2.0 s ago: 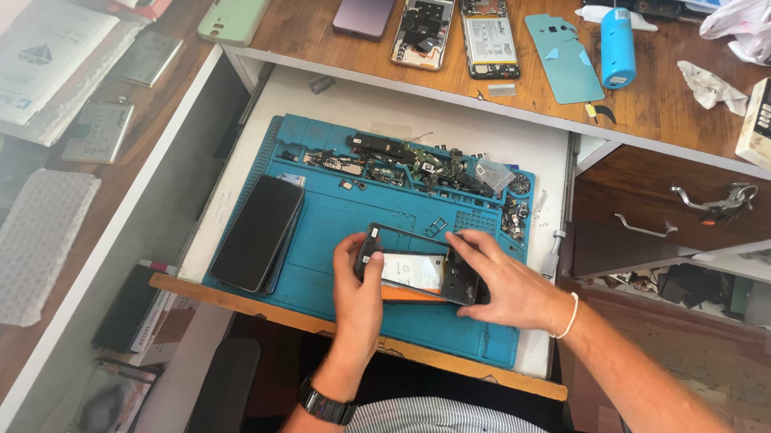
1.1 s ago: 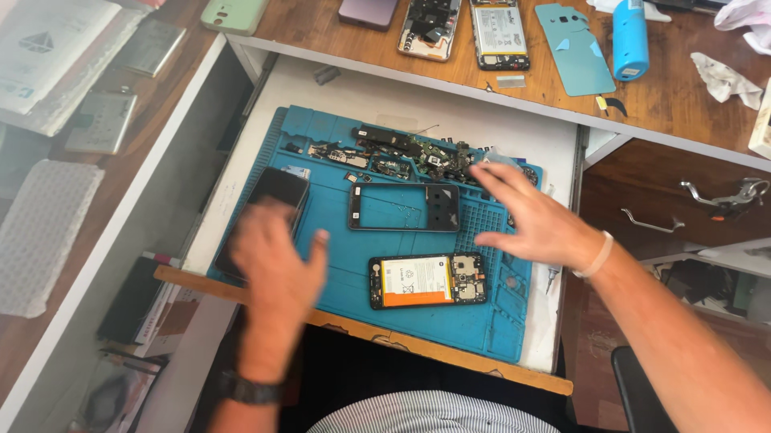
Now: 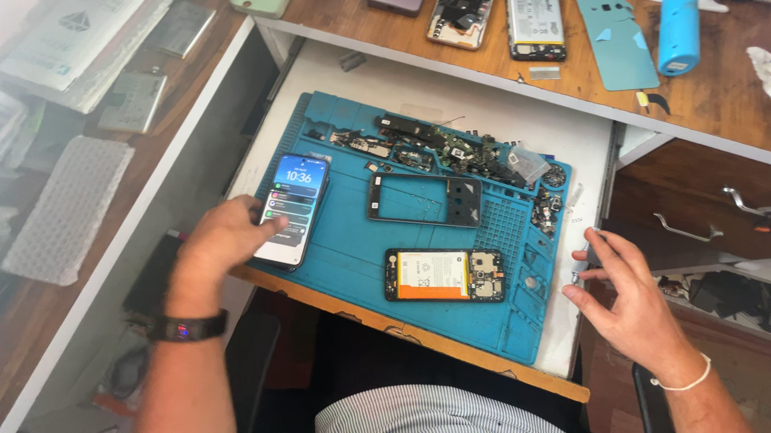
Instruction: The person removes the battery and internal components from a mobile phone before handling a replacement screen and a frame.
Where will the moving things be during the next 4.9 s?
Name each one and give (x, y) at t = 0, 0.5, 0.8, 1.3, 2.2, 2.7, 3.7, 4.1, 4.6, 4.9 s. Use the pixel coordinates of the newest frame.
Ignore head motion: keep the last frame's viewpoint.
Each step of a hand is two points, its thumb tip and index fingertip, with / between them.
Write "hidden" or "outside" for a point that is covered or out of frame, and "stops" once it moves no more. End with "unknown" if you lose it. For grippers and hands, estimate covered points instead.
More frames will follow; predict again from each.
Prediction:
left hand: (286, 222)/(251, 198) (278, 252)/(256, 206) (278, 254)/(254, 207) (277, 249)/(253, 200) (268, 192)/(271, 167) (257, 192)/(272, 191) (264, 199)/(255, 174) (267, 245)/(242, 216) (292, 249)/(257, 210) (283, 236)/(252, 210)
right hand: (566, 291)/(585, 233) (572, 284)/(590, 233) (575, 282)/(591, 234) (578, 280)/(595, 235) (580, 282)/(594, 238) (583, 279)/(600, 238) (583, 279)/(599, 238) (582, 279)/(598, 238) (584, 275)/(600, 233) (583, 275)/(583, 257)

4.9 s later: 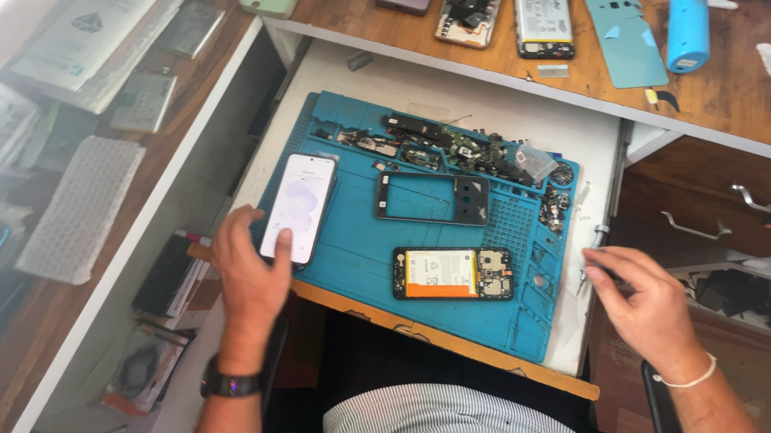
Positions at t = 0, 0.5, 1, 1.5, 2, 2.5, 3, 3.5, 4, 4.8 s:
opened phone with white and orange battery: (452, 273) (464, 275) (495, 297) (494, 344) (491, 355) (499, 368) (487, 362) (496, 364) (481, 348) (482, 344)
left hand: (289, 234)/(257, 210) (453, 298)/(438, 250) (506, 318)/(496, 282) (473, 296)/(497, 296) (482, 291)/(495, 298) (498, 309)/(490, 324) (480, 294)/(477, 314) (494, 298)/(484, 314) (467, 278)/(485, 287) (481, 288)/(502, 299)
right hand: (589, 271)/(589, 253) (587, 278)/(589, 248) (568, 282)/(543, 273) (532, 311)/(518, 308) (524, 319)/(509, 313) (520, 312)/(523, 327) (524, 304)/(506, 310) (512, 305)/(511, 314) (522, 304)/(519, 325) (503, 324)/(507, 310)

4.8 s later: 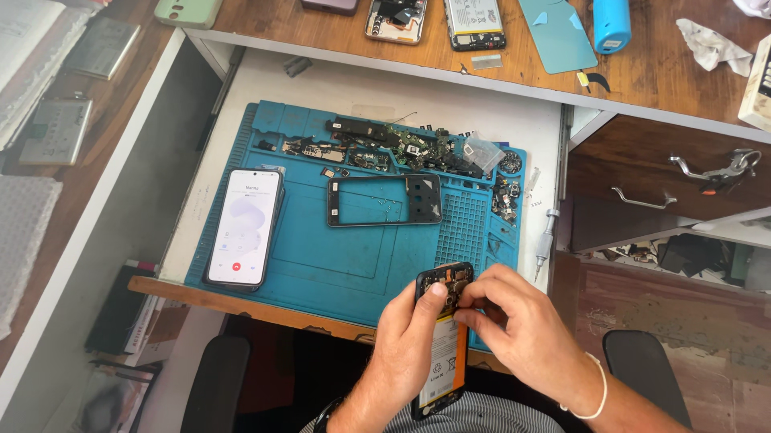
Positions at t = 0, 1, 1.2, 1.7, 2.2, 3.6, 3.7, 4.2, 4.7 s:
opened phone with white and orange battery: (443, 340) (448, 340) (448, 337) (404, 294) (397, 289) (425, 300) stops
thin black pry tool: hidden hidden hidden (483, 327) hidden (482, 299) (479, 303) hidden hidden
left hand: (435, 284)/(459, 293) (445, 277)/(465, 289) (446, 275)/(466, 288) (366, 228)/(410, 234) (366, 223)/(399, 233) (388, 250)/(421, 233) (393, 252)/(424, 235) (391, 257)/(427, 251) (394, 256)/(430, 253)
right hand: (462, 317)/(466, 302) (462, 312)/(467, 303) (463, 310)/(470, 301) (463, 332)/(456, 323) (442, 362)/(439, 339) (464, 299)/(468, 283) (461, 300)/(466, 288) (452, 304)/(460, 296) (454, 291)/(458, 291)

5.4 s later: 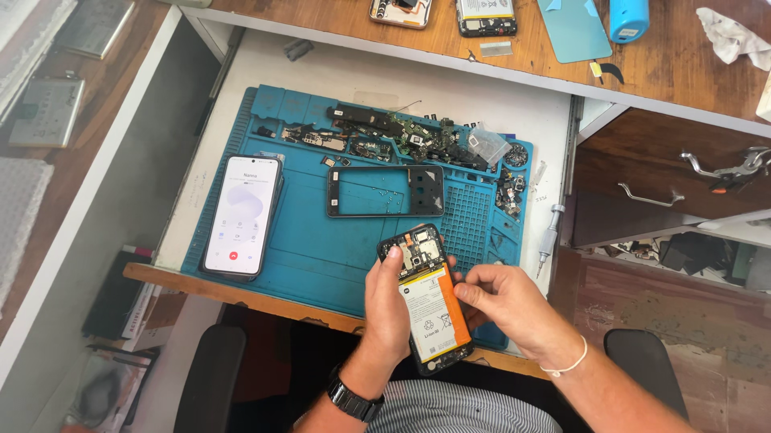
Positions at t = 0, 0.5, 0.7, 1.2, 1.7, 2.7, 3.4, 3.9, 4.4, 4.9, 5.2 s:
opened phone with white and orange battery: (425, 297) (424, 296) (422, 295) (429, 301) (429, 303) (430, 297) (432, 298) (436, 301) (439, 307) stops
left hand: (391, 247)/(432, 241) (389, 243)/(430, 239) (386, 247)/(422, 235) (393, 249)/(437, 245) (396, 246)/(440, 245) (397, 241)/(428, 216) (405, 246)/(433, 221) (406, 249)/(438, 225) (410, 249)/(446, 231) stops
right hand: (458, 285)/(460, 301) (452, 283)/(448, 293) (453, 305)/(461, 301) (463, 308)/(462, 320) (463, 310)/(462, 326) (466, 297)/(469, 292) (461, 287)/(471, 282) (465, 287)/(470, 288) (473, 295)/(462, 293) stops

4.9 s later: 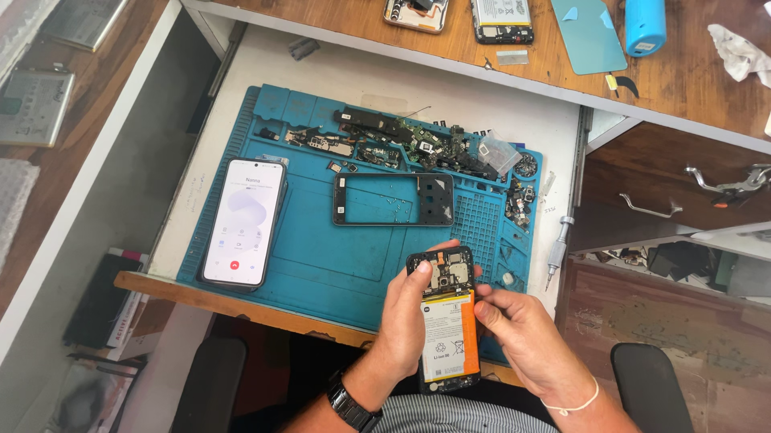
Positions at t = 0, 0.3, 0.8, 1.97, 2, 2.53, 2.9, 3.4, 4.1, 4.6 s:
opened phone with white and orange battery: (445, 320) (445, 320) (445, 320) (443, 315) (445, 317) (444, 314) (440, 310) (440, 303) (442, 292) (462, 323)
thin black pry tool: hidden hidden hidden hidden hidden (485, 307) (432, 321) (429, 324) (448, 314) hidden
left hand: (422, 260)/(458, 243) (423, 259)/(457, 244) (424, 259)/(460, 245) (419, 256)/(452, 235) (419, 256)/(451, 234) (414, 256)/(446, 233) (412, 256)/(442, 236) (410, 258)/(439, 238) (408, 277)/(427, 232) (467, 404)/(460, 387)
right hand: (478, 305)/(462, 306) (479, 305)/(463, 306) (479, 304)/(463, 304) (475, 301)/(464, 302) (475, 301)/(467, 300) (480, 305)/(485, 297) (438, 330)/(438, 313) (429, 328)/(436, 316) (458, 327)/(465, 307) (490, 314)/(465, 308)

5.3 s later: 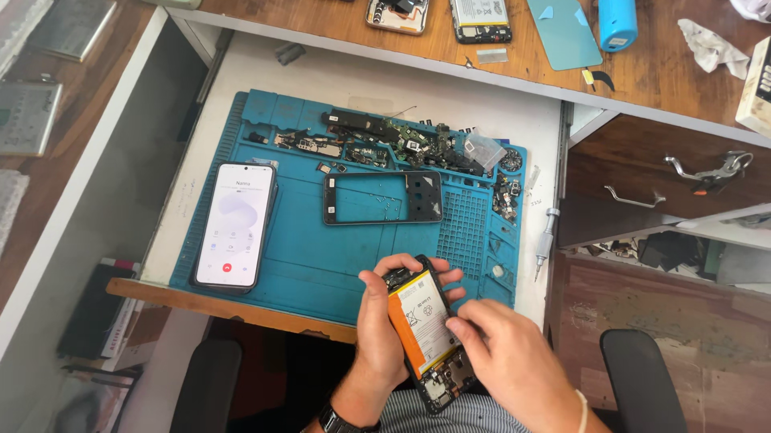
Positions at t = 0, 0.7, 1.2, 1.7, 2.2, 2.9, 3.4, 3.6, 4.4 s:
left hand: (359, 272)/(416, 267) (359, 269)/(416, 262) (361, 269)/(420, 265) (361, 267)/(421, 266) (364, 268)/(423, 260) (370, 277)/(430, 267) stops
right hand: (452, 323)/(461, 319) (449, 316)/(468, 334) (457, 318)/(468, 334) (454, 320)/(456, 344) (450, 313)/(457, 302) (446, 298)/(453, 288) (451, 291)/(457, 292) (450, 290)/(450, 308) (449, 289)/(444, 308)

